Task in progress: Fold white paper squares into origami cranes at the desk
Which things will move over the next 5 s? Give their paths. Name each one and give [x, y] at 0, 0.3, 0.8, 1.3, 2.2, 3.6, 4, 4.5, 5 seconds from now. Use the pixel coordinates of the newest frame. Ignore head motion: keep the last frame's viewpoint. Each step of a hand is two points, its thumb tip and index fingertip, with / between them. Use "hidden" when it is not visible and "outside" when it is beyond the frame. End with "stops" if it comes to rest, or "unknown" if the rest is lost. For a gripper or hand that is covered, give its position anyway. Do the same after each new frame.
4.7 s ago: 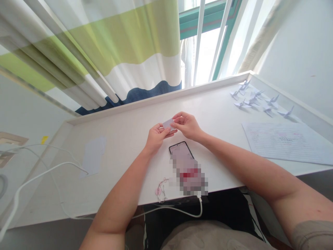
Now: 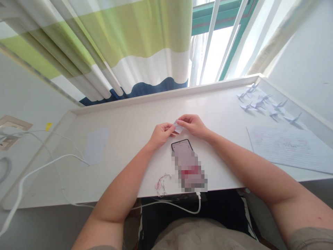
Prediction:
small folded white paper: [177, 127] [178, 126] [178, 126] [174, 120] [176, 125] stops
left hand: [179, 126]/[177, 129] [179, 126]/[177, 129] [180, 127]/[178, 129] [177, 123]/[172, 126] [178, 125]/[174, 124] [174, 122]/[173, 127] [175, 123]/[172, 128] [176, 123]/[174, 126] [177, 126]/[174, 128]
right hand: [176, 122]/[177, 124] [178, 119]/[178, 125] [177, 121]/[176, 125] [176, 120]/[175, 124] [175, 125]/[177, 129] [173, 130]/[174, 128] [173, 130]/[175, 128] [173, 129]/[175, 127] [174, 123]/[177, 128]

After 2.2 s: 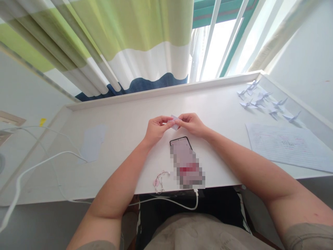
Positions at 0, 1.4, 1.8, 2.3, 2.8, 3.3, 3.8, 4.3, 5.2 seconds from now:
left hand: [177, 122]/[173, 120] [172, 118]/[172, 124] [174, 120]/[171, 125] [175, 120]/[173, 123] [176, 123]/[172, 125] [176, 123]/[173, 124] [179, 124]/[178, 128] [178, 125]/[175, 128] [179, 129]/[178, 130]
right hand: [173, 121]/[176, 126] [171, 127]/[173, 125] [171, 127]/[173, 125] [171, 126]/[174, 124] [173, 120]/[175, 125] [172, 120]/[178, 125] [174, 116]/[179, 123] [174, 118]/[175, 116] [175, 120]/[174, 122]

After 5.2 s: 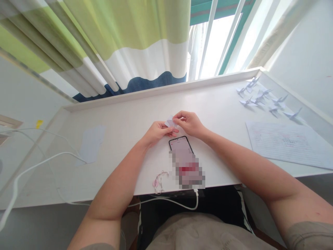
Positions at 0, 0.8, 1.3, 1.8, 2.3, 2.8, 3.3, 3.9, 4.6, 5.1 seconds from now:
left hand: [178, 128]/[177, 129] [179, 126]/[176, 130] [179, 126]/[176, 130] [180, 127]/[177, 130] [181, 128]/[179, 131] [178, 124]/[177, 127] [178, 124]/[177, 128] [176, 119]/[177, 126] [173, 117]/[176, 126] [176, 120]/[178, 126]
right hand: [174, 120]/[173, 121] [174, 121]/[174, 120] [169, 122]/[172, 125] [170, 122]/[173, 125] [169, 124]/[172, 126] [176, 111]/[174, 124] [172, 117]/[175, 125] stops

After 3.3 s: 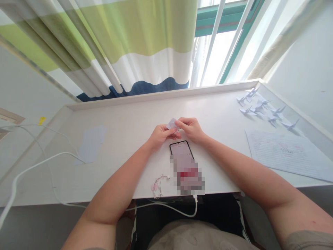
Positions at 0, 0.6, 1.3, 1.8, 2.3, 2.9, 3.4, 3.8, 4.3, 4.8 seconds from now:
left hand: [180, 128]/[178, 132] [178, 124]/[179, 130] [176, 121]/[177, 130] [179, 124]/[179, 130] [178, 125]/[179, 132] [178, 124]/[179, 130] [177, 125]/[165, 124] [176, 127]/[175, 119] [178, 128]/[176, 129] [176, 124]/[178, 127]
right hand: [175, 121]/[177, 129] [175, 119]/[178, 129] [174, 121]/[178, 128] [175, 121]/[177, 129] [177, 123]/[179, 129] [181, 121]/[180, 127] [177, 120]/[180, 128] [176, 118]/[178, 126] [176, 124]/[173, 118] [176, 124]/[175, 126]

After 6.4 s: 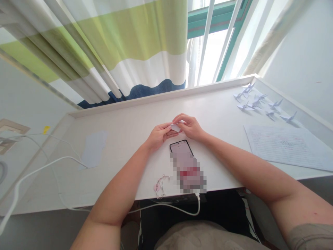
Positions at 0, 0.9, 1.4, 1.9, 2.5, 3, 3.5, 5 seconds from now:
left hand: [174, 127]/[178, 124] [174, 123]/[177, 121] [175, 124]/[177, 123] [176, 124]/[177, 124] [173, 121]/[174, 125] [176, 125]/[175, 129] [174, 124]/[171, 126] [172, 121]/[169, 126]
right hand: [175, 124]/[173, 125] [173, 121]/[174, 118] [173, 124]/[173, 123] [174, 120]/[173, 124] [172, 122]/[172, 123] [173, 123]/[171, 122] [173, 122]/[172, 123] [169, 128]/[175, 135]

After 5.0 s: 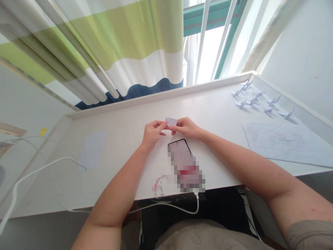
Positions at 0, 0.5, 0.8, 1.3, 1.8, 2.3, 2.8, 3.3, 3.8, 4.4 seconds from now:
right hand: [167, 127]/[173, 134] [168, 129]/[171, 131] [168, 132]/[171, 133] [168, 131]/[171, 133] [168, 132]/[171, 134] [168, 131]/[171, 136] [168, 128]/[171, 135] [174, 124]/[168, 116] [171, 127]/[166, 126] [170, 125]/[170, 126]

